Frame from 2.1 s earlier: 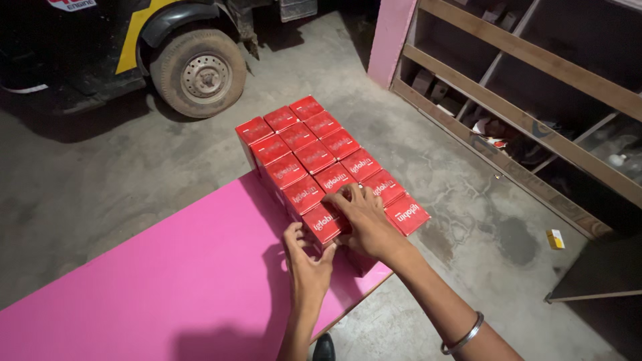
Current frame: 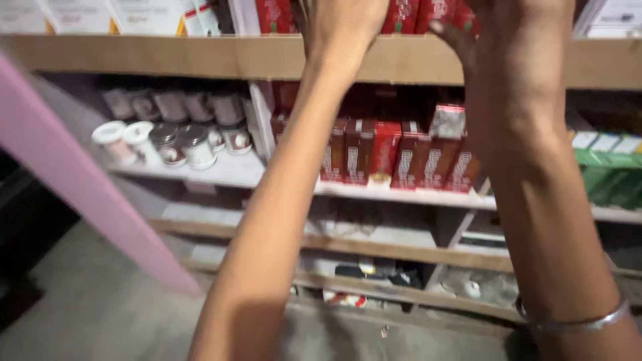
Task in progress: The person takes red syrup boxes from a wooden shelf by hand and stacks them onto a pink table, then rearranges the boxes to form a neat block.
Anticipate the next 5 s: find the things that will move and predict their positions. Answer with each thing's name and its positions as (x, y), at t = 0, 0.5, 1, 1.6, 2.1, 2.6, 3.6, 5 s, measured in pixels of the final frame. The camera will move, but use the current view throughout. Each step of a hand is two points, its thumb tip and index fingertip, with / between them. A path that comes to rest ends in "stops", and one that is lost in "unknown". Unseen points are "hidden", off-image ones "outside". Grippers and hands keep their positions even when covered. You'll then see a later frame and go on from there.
red iglobin syrup box: hidden outside (470, 5) outside hidden hidden hidden hidden
right hand: outside outside (590, 7)/outside outside unknown

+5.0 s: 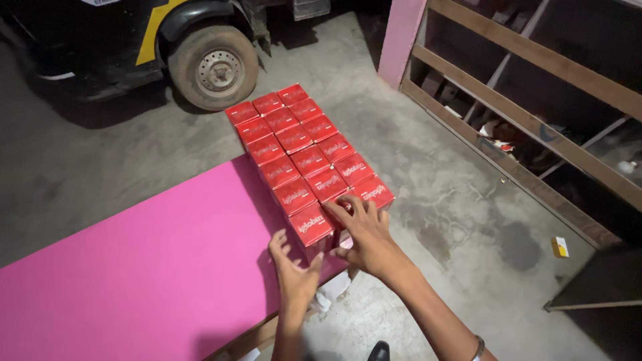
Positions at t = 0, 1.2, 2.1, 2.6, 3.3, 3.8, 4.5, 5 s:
red iglobin syrup box: (314, 233) (310, 233) (287, 228) stops
left hand: (319, 254)/(281, 233) (319, 254)/(284, 241) (390, 6)/outside outside outside outside outside outside
right hand: (335, 257)/(326, 204) (339, 239)/(372, 207) (577, 28)/(556, 1) outside outside outside outside outside

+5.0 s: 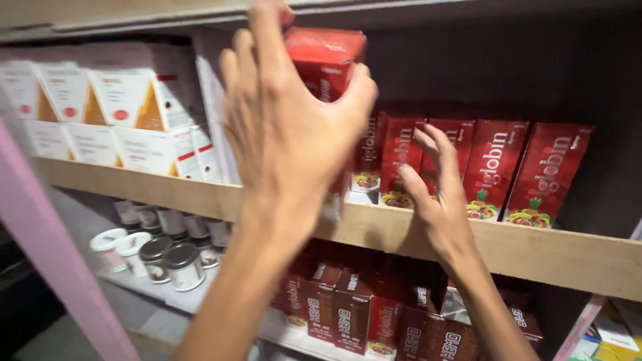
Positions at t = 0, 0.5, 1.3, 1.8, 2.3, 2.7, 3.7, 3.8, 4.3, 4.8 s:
red iglobin syrup box: (323, 110) (458, 301) hidden hidden hidden hidden hidden hidden hidden hidden
left hand: (352, 79)/(286, 26) (454, 248)/(359, 176) unknown
right hand: (399, 172)/(425, 126) (478, 326)/(467, 233) unknown

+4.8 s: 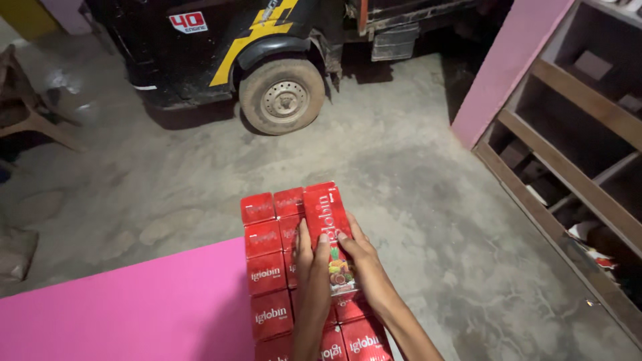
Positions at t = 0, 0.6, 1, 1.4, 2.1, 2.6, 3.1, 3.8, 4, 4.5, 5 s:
red iglobin syrup box: (331, 237) (332, 241) (331, 245) (330, 247) (327, 238) (324, 241) (320, 233) (321, 228) (325, 231) (328, 235) (331, 231)
left hand: (321, 237)/(302, 219) (323, 242)/(306, 221) (322, 244)/(306, 222) (321, 244)/(307, 221) (320, 239)/(305, 218) (318, 173)/(311, 177) (325, 168)/(307, 198) (318, 162)/(302, 194) (302, 163)/(306, 177) (289, 182)/(300, 172) (288, 187)/(301, 176)
right hand: (344, 236)/(341, 211) (345, 241)/(349, 215) (343, 242)/(347, 215) (342, 243)/(345, 216) (341, 237)/(342, 211) (336, 235)/(342, 210) (341, 220)/(338, 207) (349, 211)/(337, 203) (367, 208)/(350, 201) (355, 205)/(339, 198) (351, 195)/(334, 188)

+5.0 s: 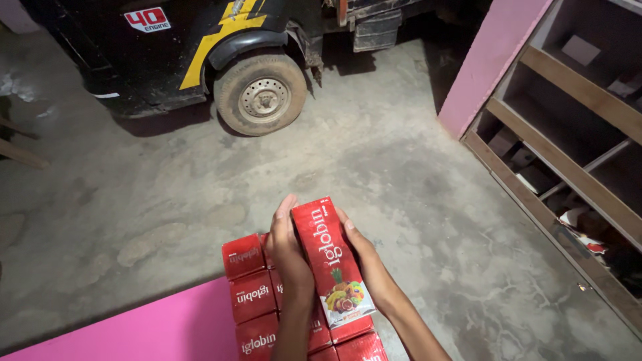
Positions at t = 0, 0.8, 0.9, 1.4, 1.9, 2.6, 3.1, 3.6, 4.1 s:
red iglobin syrup box: (331, 262) (327, 261) (328, 263) (329, 260) (324, 284) (324, 284) (324, 284) hidden hidden
left hand: (278, 213)/(292, 196) (306, 194)/(297, 226) (306, 194)/(296, 226) (308, 192)/(296, 224) (277, 175)/(282, 188) (255, 319)/(282, 241) outside/(566, 245) outside outside
right hand: (351, 221)/(330, 209) (368, 258)/(343, 240) (372, 258)/(344, 239) (367, 255)/(345, 237) (386, 228)/(364, 209) outside/(448, 251) outside outside unknown

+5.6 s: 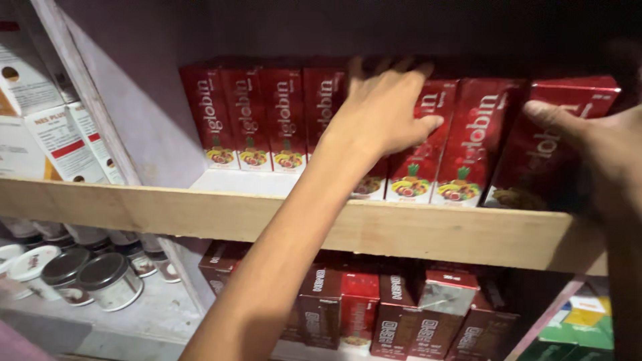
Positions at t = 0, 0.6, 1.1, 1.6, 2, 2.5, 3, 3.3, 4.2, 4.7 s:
red iglobin syrup box: (552, 145) (628, 196) outside outside hidden hidden hidden hidden hidden hidden
left hand: (438, 121)/(426, 62) outside/(530, 80) (596, 337)/(462, 206) unknown
right hand: (530, 109)/(553, 91) outside outside/(570, 248) unknown

